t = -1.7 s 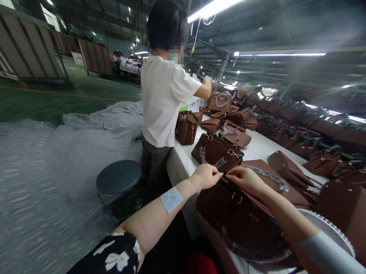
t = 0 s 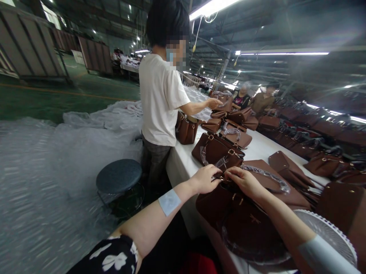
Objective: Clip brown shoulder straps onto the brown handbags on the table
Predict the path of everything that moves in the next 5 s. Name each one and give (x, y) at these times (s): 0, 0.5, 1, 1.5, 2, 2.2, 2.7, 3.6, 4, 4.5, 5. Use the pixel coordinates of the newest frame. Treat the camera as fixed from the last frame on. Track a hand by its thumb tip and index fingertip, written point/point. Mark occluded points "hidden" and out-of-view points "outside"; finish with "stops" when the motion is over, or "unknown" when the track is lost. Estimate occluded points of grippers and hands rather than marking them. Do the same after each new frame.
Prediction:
brown handbag with gold bow: (247, 222) (247, 221) (246, 220) (246, 222) (247, 222) (247, 221) (247, 222) (258, 223) (261, 226) (266, 232) (257, 224)
left hand: (221, 179)/(223, 176) (217, 179)/(222, 179) (217, 179)/(215, 181) (228, 171)/(226, 175) (229, 179)/(228, 180) (229, 178)/(228, 180) (229, 179)/(229, 182) (217, 174)/(216, 168) (229, 185)/(230, 178) (236, 206)/(249, 197) (231, 190)/(239, 190)
right hand: (226, 174)/(225, 180) (224, 181)/(223, 186) (224, 178)/(222, 179) (229, 181)/(225, 179) (230, 182)/(225, 182) (229, 182)/(225, 183) (228, 183)/(226, 186) (313, 216)/(305, 211) (311, 256)/(300, 235) (312, 268)/(300, 241) (293, 270)/(288, 245)

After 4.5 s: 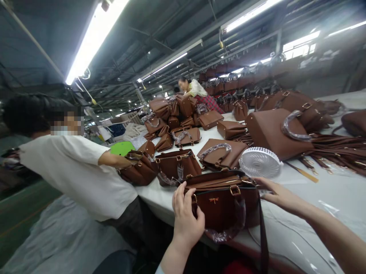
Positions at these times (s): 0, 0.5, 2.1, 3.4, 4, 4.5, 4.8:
brown handbag with gold bow: (222, 204) (216, 203) (208, 204) (208, 204) (208, 204) (208, 204) (212, 206)
brown shoulder strap with gold clips: (264, 240) (264, 240) outside outside outside (213, 228) (228, 185)
left hand: (194, 207)/(195, 192) (186, 196)/(188, 192) outside outside outside (219, 223)/(222, 228) (235, 181)/(234, 187)
right hand: (259, 194)/(247, 181) (253, 209)/(244, 193) unknown

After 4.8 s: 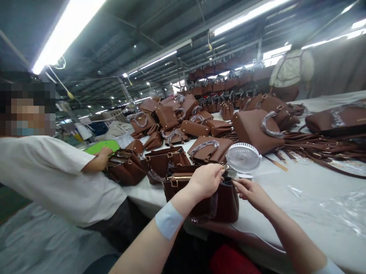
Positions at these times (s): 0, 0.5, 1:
brown shoulder strap with gold clips: (217, 175) (234, 177) (232, 180)
left hand: (223, 171)/(222, 177) (234, 174)/(230, 179) (234, 178)/(231, 179)

